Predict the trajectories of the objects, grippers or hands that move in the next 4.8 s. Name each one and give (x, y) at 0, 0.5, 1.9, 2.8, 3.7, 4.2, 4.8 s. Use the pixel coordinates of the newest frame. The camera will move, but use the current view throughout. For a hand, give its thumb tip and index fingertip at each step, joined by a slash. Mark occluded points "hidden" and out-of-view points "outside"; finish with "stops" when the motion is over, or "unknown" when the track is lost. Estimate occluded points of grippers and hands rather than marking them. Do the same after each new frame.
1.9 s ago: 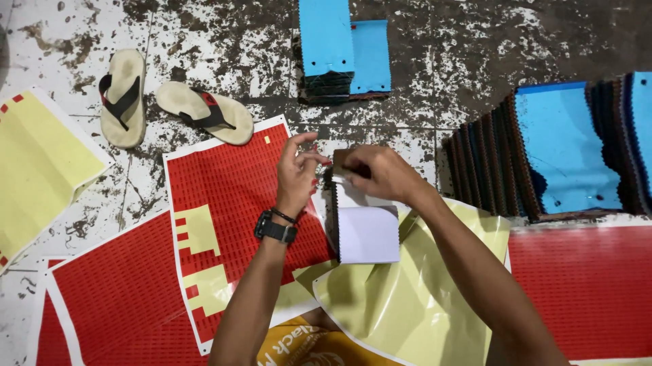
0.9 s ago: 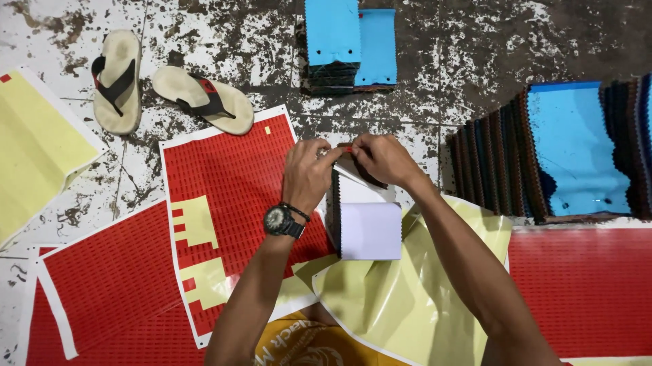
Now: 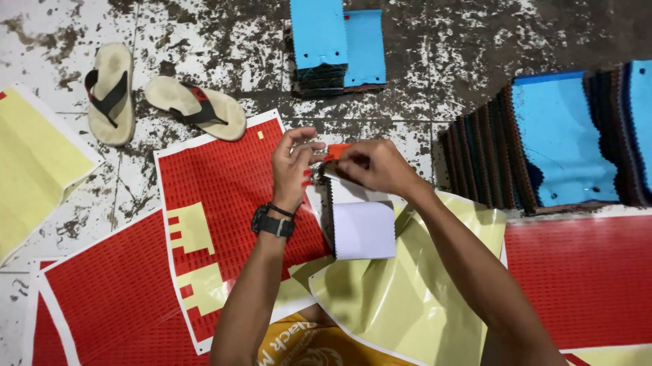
left hand: (308, 151)/(311, 128) (312, 155)/(322, 143) (332, 140)/(336, 128) (321, 161)/(331, 156) (311, 134)/(320, 129) (325, 131)/(336, 126) (316, 160)/(327, 157)
right hand: (344, 169)/(343, 164) (347, 158)/(345, 159) (338, 174)/(334, 170) (348, 158)/(346, 160) (344, 174)/(340, 167) (340, 174)/(336, 175) (347, 156)/(346, 158)

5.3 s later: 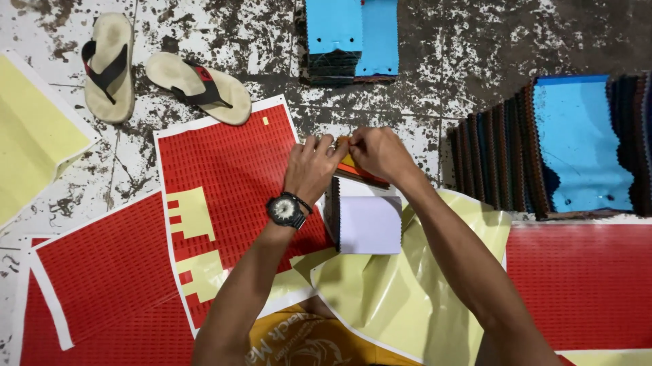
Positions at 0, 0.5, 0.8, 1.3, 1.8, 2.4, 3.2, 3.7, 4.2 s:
glossy yellow sticker backing sheet with red strip: (416, 281) (416, 281) (416, 281) (416, 281) (416, 281) (416, 281) (419, 282) (394, 281) (391, 272)
left hand: (329, 147)/(342, 147) (327, 147)/(341, 139) (326, 155)/(346, 145) (330, 146)/(347, 142) (329, 139)/(342, 146) (339, 159)/(346, 153) (461, 240)/(478, 236) (491, 301)/(505, 277) (472, 300)/(500, 276)
right hand: (357, 157)/(353, 150) (361, 144)/(363, 145) (361, 176)/(362, 158) (364, 162)/(362, 146) (369, 157)/(363, 140) (378, 238)/(372, 236) (522, 274)/(528, 265) (500, 294)/(495, 288) (488, 286)/(494, 286)

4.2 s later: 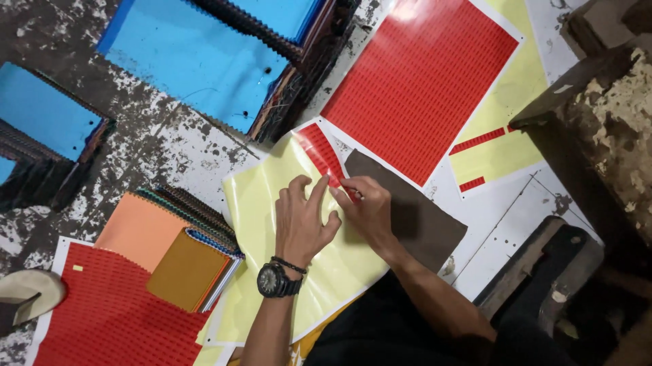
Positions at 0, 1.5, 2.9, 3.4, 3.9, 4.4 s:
left hand: (333, 214)/(327, 178) (318, 192)/(293, 166) (318, 195)/(290, 167) (316, 174)/(279, 152) (320, 180)/(281, 151) (309, 185)/(275, 169)
right hand: (333, 190)/(340, 182) (327, 183)/(337, 172) (324, 175)/(329, 171) (331, 177)/(332, 176) (329, 187)/(332, 184) (324, 190)/(331, 176)

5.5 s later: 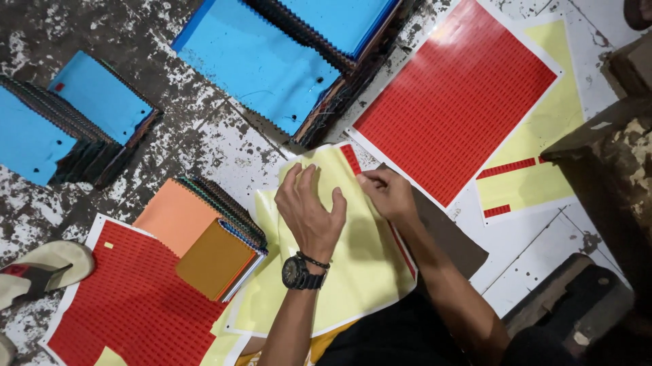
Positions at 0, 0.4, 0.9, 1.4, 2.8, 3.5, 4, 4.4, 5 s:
multicolored fabric swatch book: (201, 239) (201, 239) (201, 239) (201, 239) (201, 239) (201, 239) (201, 239) (201, 239) (216, 231)
left hand: (334, 190)/(313, 166) (338, 190)/(299, 161) (331, 196)/(299, 163) (332, 195)/(302, 164) (323, 192)/(299, 168) (228, 204)/(214, 192) (95, 290)/(136, 269) (114, 278)/(101, 257) (159, 240)/(157, 230)
right hand: (358, 179)/(362, 174) (354, 180)/(361, 174) (352, 179)/(362, 175) (373, 170)/(366, 176) (361, 174)/(367, 173) (280, 248)/(289, 229) (148, 266)/(141, 263) (159, 235)/(162, 231) (161, 214)/(163, 211)

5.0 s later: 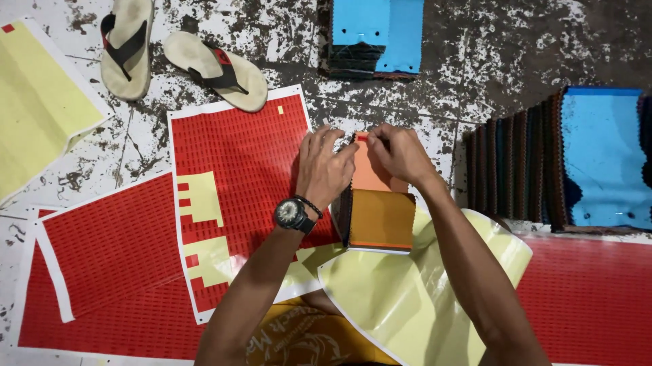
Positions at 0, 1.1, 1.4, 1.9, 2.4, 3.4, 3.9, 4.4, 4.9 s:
left hand: (347, 155)/(354, 147) (339, 154)/(352, 124) (337, 152)/(349, 125) (335, 146)/(357, 140) (342, 148)/(358, 141) (337, 151)/(346, 116) (345, 150)/(355, 122) (334, 153)/(350, 144) (346, 148)/(359, 142)
right hand: (371, 143)/(369, 141) (366, 153)/(363, 147) (372, 146)/(369, 146) (368, 145)/(366, 144) (377, 142)/(376, 127) (369, 152)/(365, 146) (370, 153)/(366, 151) (372, 146)/(370, 149) (374, 140)/(372, 125)

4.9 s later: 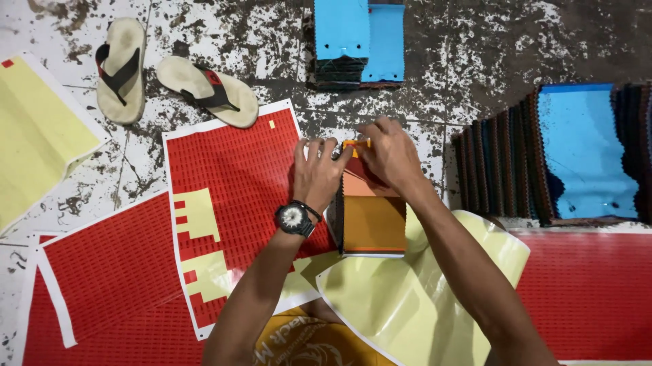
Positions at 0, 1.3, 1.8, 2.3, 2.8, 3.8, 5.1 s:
left hand: (335, 156)/(347, 150) (338, 143)/(344, 128) (326, 159)/(341, 154) (332, 160)/(348, 152) (336, 161)/(348, 152) (348, 132)/(351, 129) (335, 163)/(349, 152)
right hand: (362, 148)/(360, 133) (357, 164)/(355, 161) (356, 151)/(353, 151) (359, 159)/(357, 156) (361, 148)/(362, 146) (353, 170)/(348, 166) (364, 154)/(367, 138)

